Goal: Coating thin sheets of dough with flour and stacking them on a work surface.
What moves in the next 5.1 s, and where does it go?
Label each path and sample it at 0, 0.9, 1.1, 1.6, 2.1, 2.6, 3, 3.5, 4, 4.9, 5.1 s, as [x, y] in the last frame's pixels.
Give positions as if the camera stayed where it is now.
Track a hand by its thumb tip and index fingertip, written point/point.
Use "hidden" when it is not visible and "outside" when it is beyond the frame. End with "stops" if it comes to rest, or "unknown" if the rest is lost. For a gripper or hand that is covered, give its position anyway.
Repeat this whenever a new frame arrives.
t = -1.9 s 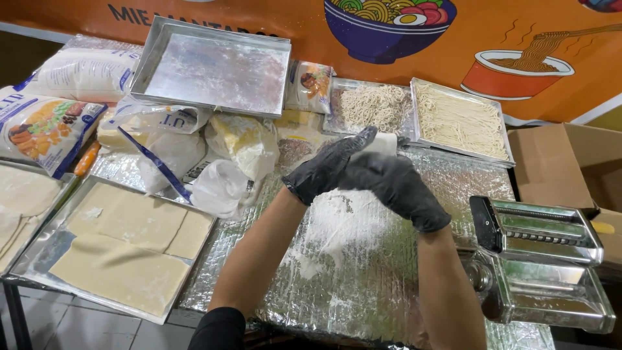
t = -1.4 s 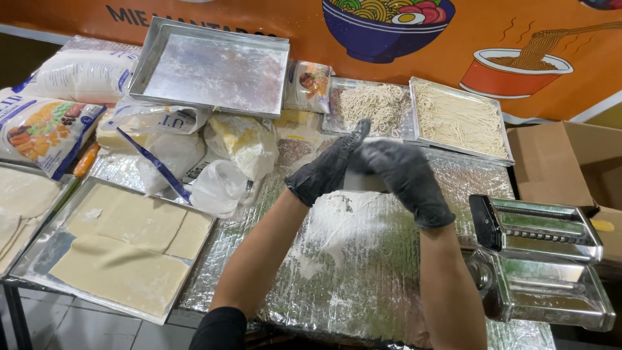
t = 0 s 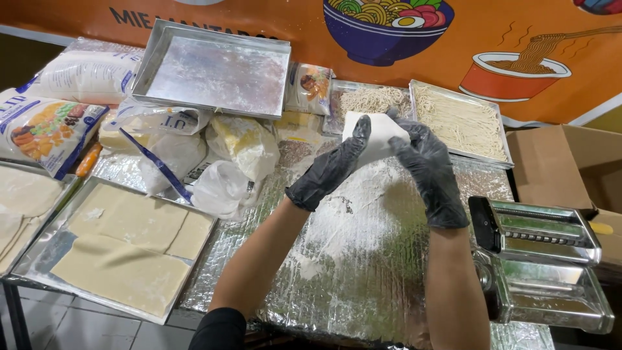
thin flour-dusted dough sheet: [375, 136] [367, 179] [378, 153] [370, 142] [377, 123] [432, 134] [393, 162] [367, 150] [373, 158] [354, 139] [362, 139]
left hand: [361, 158]/[371, 144] [368, 134]/[368, 146] [380, 133]/[385, 148] [363, 92]/[378, 101] [353, 134]/[373, 125] [340, 105]/[379, 103] [349, 178]/[370, 163] [366, 127]/[368, 132] [368, 139]/[366, 144] [354, 103]/[359, 112] [363, 110]/[370, 120]
right hand: [387, 140]/[392, 130] [368, 160]/[366, 153] [358, 171]/[358, 159] [407, 135]/[407, 142] [394, 141]/[386, 131] [458, 104]/[456, 120] [411, 136]/[405, 144] [423, 132]/[411, 153] [369, 161]/[367, 158] [381, 177]/[379, 170] [371, 184]/[370, 172]

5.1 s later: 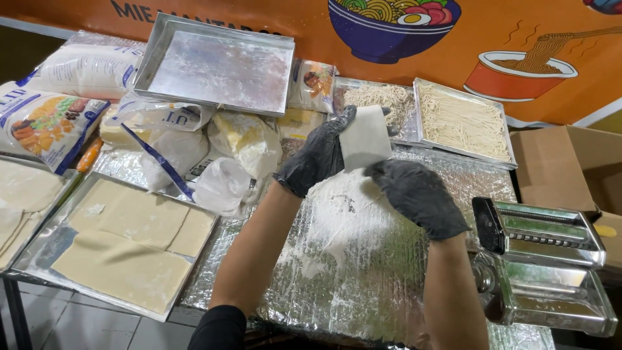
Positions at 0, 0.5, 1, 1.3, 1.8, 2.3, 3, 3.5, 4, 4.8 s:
thin flour-dusted dough sheet: [365, 138] [362, 133] [376, 156] [383, 153] [383, 155] [374, 167] [367, 143] [391, 158] [395, 155] [370, 160]
left hand: [367, 108]/[374, 119] [364, 102]/[372, 107] [397, 112]/[403, 139] [395, 138]/[396, 144] [392, 153]/[396, 145] [336, 153]/[338, 159] [345, 134]/[358, 121] [361, 115]/[363, 156] [406, 181]/[406, 179] [372, 137]/[367, 137]
right hand: [373, 184]/[373, 171] [359, 186]/[360, 181] [369, 180]/[366, 177] [360, 182]/[360, 174] [355, 179]/[357, 167] [399, 152]/[395, 152] [401, 144]/[401, 144] [405, 143]/[403, 141] [436, 129]/[419, 128] [387, 147]/[381, 153]

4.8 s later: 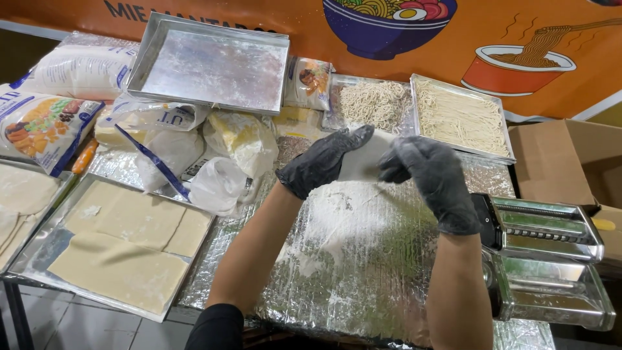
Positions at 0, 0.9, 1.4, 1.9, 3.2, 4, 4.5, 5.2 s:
thin flour-dusted dough sheet: [367, 157] [380, 148] [365, 137] [363, 135] [375, 125] [369, 162] [376, 133] [378, 151]
left hand: [369, 134]/[365, 135] [382, 136]/[389, 130] [355, 99]/[368, 109] [357, 100]/[368, 109] [354, 124]/[371, 125] [357, 141]/[364, 149] [357, 130]/[364, 137] [372, 120]/[375, 132]
right hand: [383, 144]/[378, 150] [356, 160]/[354, 155] [359, 173]/[359, 172] [361, 167]/[358, 158] [396, 136]/[394, 134] [366, 163]/[365, 160] [397, 130]/[404, 132] [368, 155]/[368, 151]

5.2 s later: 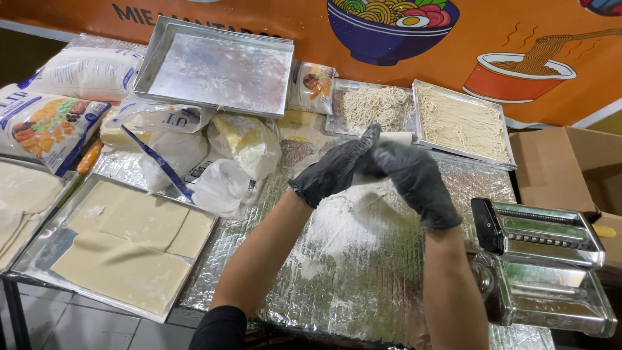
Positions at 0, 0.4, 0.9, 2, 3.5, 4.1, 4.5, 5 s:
thin flour-dusted dough sheet: [379, 154] [386, 159] [359, 113] [385, 163] [374, 150] [367, 168] [372, 157] [371, 146]
left hand: [374, 123]/[377, 134] [377, 137]/[377, 146] [340, 97]/[353, 86] [356, 149]/[376, 153] [355, 116]/[366, 122] [367, 126]/[374, 131] [360, 127]/[366, 132] [357, 117]/[359, 122]
right hand: [369, 156]/[369, 153] [365, 169]/[363, 163] [343, 178]/[352, 174] [397, 169]/[397, 142] [372, 165]/[368, 162] [351, 170]/[354, 161] [410, 136]/[400, 131] [422, 131]/[415, 146]

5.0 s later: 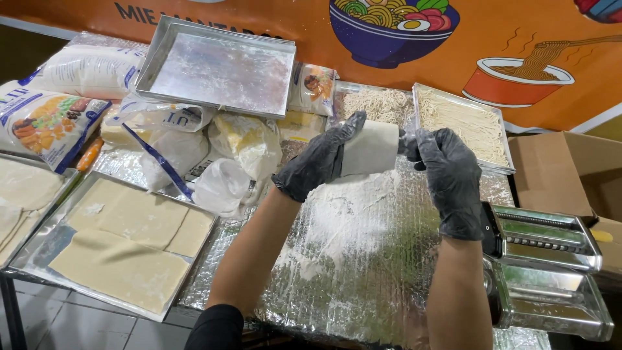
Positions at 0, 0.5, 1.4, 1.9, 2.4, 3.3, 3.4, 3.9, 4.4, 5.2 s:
thin flour-dusted dough sheet: [370, 148] [378, 151] [376, 140] [377, 136] [375, 134] [389, 135] [380, 138] [383, 138] [386, 139] [374, 160]
left hand: [357, 118]/[359, 124] [371, 115]/[363, 118] [380, 159]/[376, 127] [379, 132]/[370, 105] [370, 110]/[380, 122] [378, 152]/[378, 123] [382, 145]/[380, 118] [381, 129]/[379, 115] [367, 112]/[373, 108] [360, 129]/[375, 132]
right hand: [421, 133]/[414, 147] [388, 144]/[390, 142] [370, 154]/[379, 156] [376, 161]/[383, 151] [381, 153]/[391, 153] [369, 152]/[369, 148] [368, 158]/[366, 159] [387, 143]/[381, 153] [408, 129]/[407, 129] [384, 155]/[375, 153]

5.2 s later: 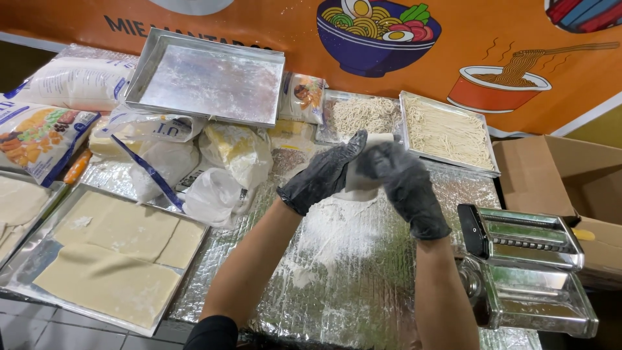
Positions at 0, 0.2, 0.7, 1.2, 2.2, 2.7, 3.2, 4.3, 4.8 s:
thin flour-dusted dough sheet: [363, 167] [361, 171] [359, 149] [371, 152] [368, 182] [380, 150] [362, 188] [363, 169] [370, 159]
left hand: [349, 137]/[365, 140] [353, 145]/[362, 153] [352, 124]/[370, 136] [362, 130]/[363, 130] [370, 175]/[376, 158] [367, 160]/[385, 150] [369, 152]/[384, 155] [379, 168]/[369, 174] [363, 125]/[391, 154]
right hand: [373, 162]/[365, 161] [356, 158]/[362, 153] [358, 177]/[355, 180] [358, 157]/[366, 152] [358, 174]/[366, 167] [344, 171]/[349, 163] [355, 157]/[357, 160] [352, 177]/[350, 169] [338, 169]/[337, 169]

